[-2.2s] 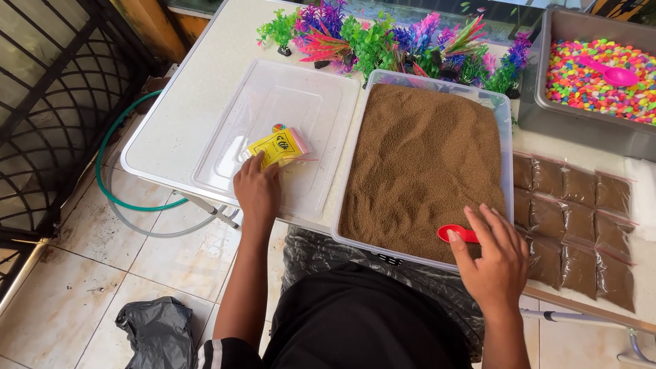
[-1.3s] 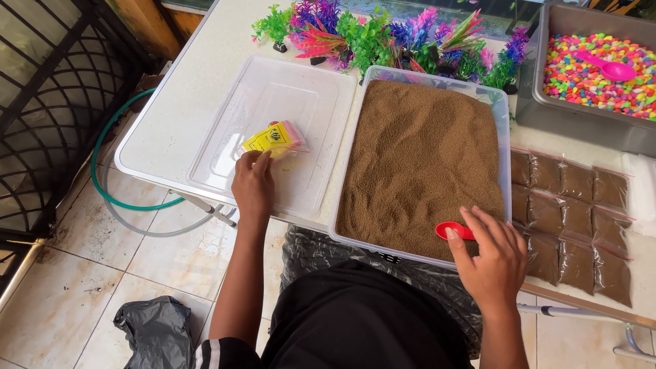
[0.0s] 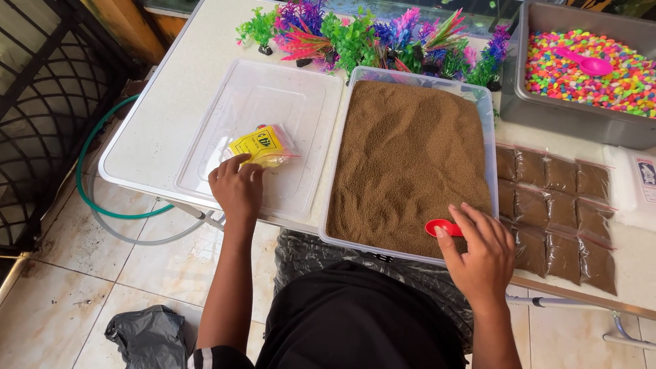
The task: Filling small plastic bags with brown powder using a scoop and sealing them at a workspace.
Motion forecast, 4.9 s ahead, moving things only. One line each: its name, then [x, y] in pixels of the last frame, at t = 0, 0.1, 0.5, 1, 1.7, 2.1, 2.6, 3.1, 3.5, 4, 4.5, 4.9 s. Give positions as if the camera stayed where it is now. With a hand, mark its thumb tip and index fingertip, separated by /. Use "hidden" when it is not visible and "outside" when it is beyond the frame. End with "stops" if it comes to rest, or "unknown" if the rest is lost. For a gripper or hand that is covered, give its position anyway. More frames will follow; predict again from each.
small clear zip bag: hidden hidden [268, 171] [381, 210] [403, 212] [408, 201] [392, 191] [393, 191] [394, 202] [393, 207] [393, 200] [385, 201]
left hand: [260, 167]/[258, 167] [268, 169]/[261, 169] [254, 162]/[253, 163] [372, 204]/[383, 208] [398, 195]/[406, 192] [392, 204]/[382, 197] [410, 228]/[400, 221] [401, 223]/[398, 223] [406, 239]/[401, 238] [406, 240]/[403, 238] [400, 238]/[394, 237] [403, 236]/[398, 234]
right hand: [440, 230]/[452, 209] [440, 231]/[452, 209] [438, 232]/[451, 208] [412, 223]/[410, 191] [426, 226]/[411, 223] [433, 219]/[426, 218] [402, 219]/[401, 228] [391, 235]/[399, 233] [394, 230]/[408, 243] [411, 224]/[408, 243] [397, 225]/[402, 236] [408, 223]/[402, 236]

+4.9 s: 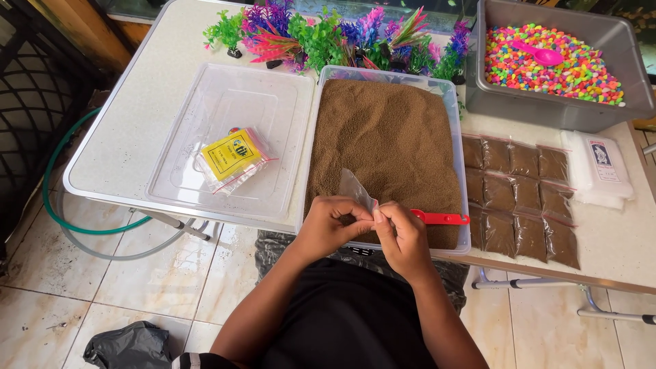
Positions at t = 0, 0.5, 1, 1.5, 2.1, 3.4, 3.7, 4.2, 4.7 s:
small clear zip bag: [357, 192] [373, 200] [368, 199] [369, 197] [368, 203] [355, 194] [375, 192] [354, 198] [358, 196]
left hand: [376, 224]/[371, 222] [375, 224]/[370, 227] [371, 223]/[368, 230] [370, 217]/[366, 221] [362, 216]/[357, 224] [376, 223]/[371, 221] [371, 215]/[366, 217] [375, 224]/[370, 224] [377, 231]/[372, 230]
right hand: [379, 211]/[375, 225] [384, 209]/[382, 224] [378, 213]/[381, 226] [379, 212]/[380, 224] [388, 211]/[390, 222] [378, 212]/[361, 194] [380, 212]/[372, 207] [377, 210]/[357, 197] [371, 217]/[357, 186]

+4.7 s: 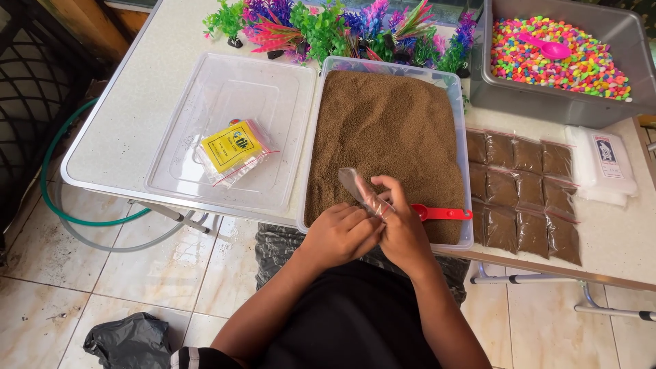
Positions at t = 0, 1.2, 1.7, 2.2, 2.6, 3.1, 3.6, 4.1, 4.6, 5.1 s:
small clear zip bag: [362, 192] [372, 192] [371, 202] [366, 202] [363, 197] [363, 203] [362, 201] [364, 201] [364, 202] [362, 196]
left hand: [381, 227]/[375, 226] [382, 230]/[375, 229] [354, 192]/[354, 184] [350, 187]/[352, 170] [343, 182]/[348, 178] [349, 183]/[354, 180] [345, 180]/[349, 184] [343, 178]/[348, 175] [341, 180]/[347, 174] [358, 189]/[348, 168]

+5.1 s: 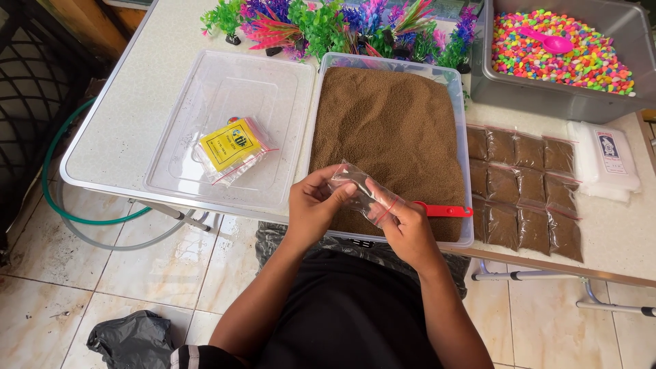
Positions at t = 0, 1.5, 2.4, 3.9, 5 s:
small clear zip bag: [361, 194] [359, 205] [356, 200] [369, 195] [362, 224]
left hand: [357, 187]/[347, 166] [335, 171]/[343, 176] [338, 174]/[334, 166] [344, 192]/[343, 159] [369, 251]/[378, 203]
right hand: [377, 208]/[369, 184] [374, 212]/[358, 197] [373, 209]/[359, 193] [380, 209]/[381, 184] [358, 228]/[362, 216]

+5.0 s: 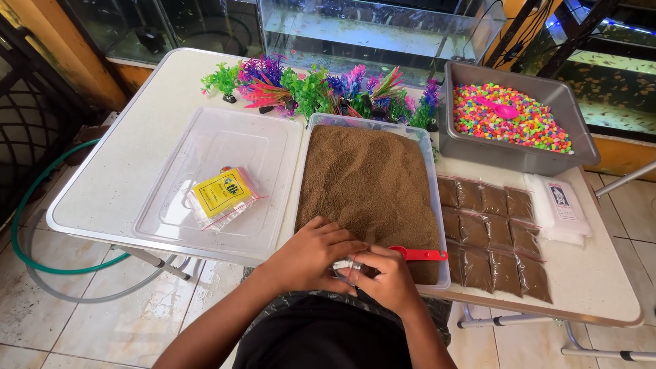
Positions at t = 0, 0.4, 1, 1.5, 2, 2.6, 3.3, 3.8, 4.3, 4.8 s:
small clear zip bag: [348, 268] [332, 233] [332, 227] [335, 232] [336, 234] [336, 236] [333, 238] [331, 238] [289, 216] [307, 227]
red plastic scoop: [416, 254] [411, 255] [415, 243] [375, 226] [381, 226] [374, 233] [344, 235] [362, 234] [391, 223] [377, 238]
left hand: [357, 293]/[364, 247] [350, 263]/[346, 214] [352, 249]/[339, 205] [354, 253]/[344, 209] [353, 254]/[345, 215] [354, 257]/[347, 216] [352, 253]/[345, 218] [353, 255]/[344, 218] [273, 210]/[300, 183] [296, 219]/[325, 200]
right hand: [345, 271]/[348, 260] [411, 248]/[417, 229] [433, 251]/[435, 248] [390, 224]/[387, 221] [406, 222]/[404, 220] [398, 228]/[394, 224] [354, 235]/[341, 227] [387, 233]/[373, 229] [415, 222]/[412, 216] [391, 235]/[386, 231]

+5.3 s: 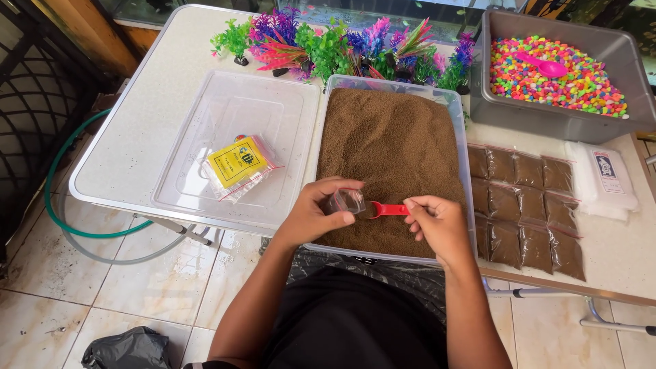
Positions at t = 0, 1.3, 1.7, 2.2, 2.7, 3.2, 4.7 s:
small clear zip bag: [343, 203] [348, 210] [346, 209] [327, 204] [314, 193] [326, 192] [345, 202]
red plastic scoop: [387, 209] [383, 208] [361, 211] [403, 189] [413, 206] [391, 209] [373, 196]
left hand: [354, 218]/[361, 186] [371, 235]/[370, 190] [364, 223]/[370, 193] [312, 187]/[349, 173] [288, 169]/[333, 152] [313, 182]/[342, 155] [359, 223]/[361, 175]
right hand: [410, 204]/[405, 202] [404, 200]/[402, 196] [372, 211]/[365, 200] [436, 197]/[437, 190] [431, 199]/[427, 198] [414, 199]/[413, 198] [396, 189]/[393, 185]

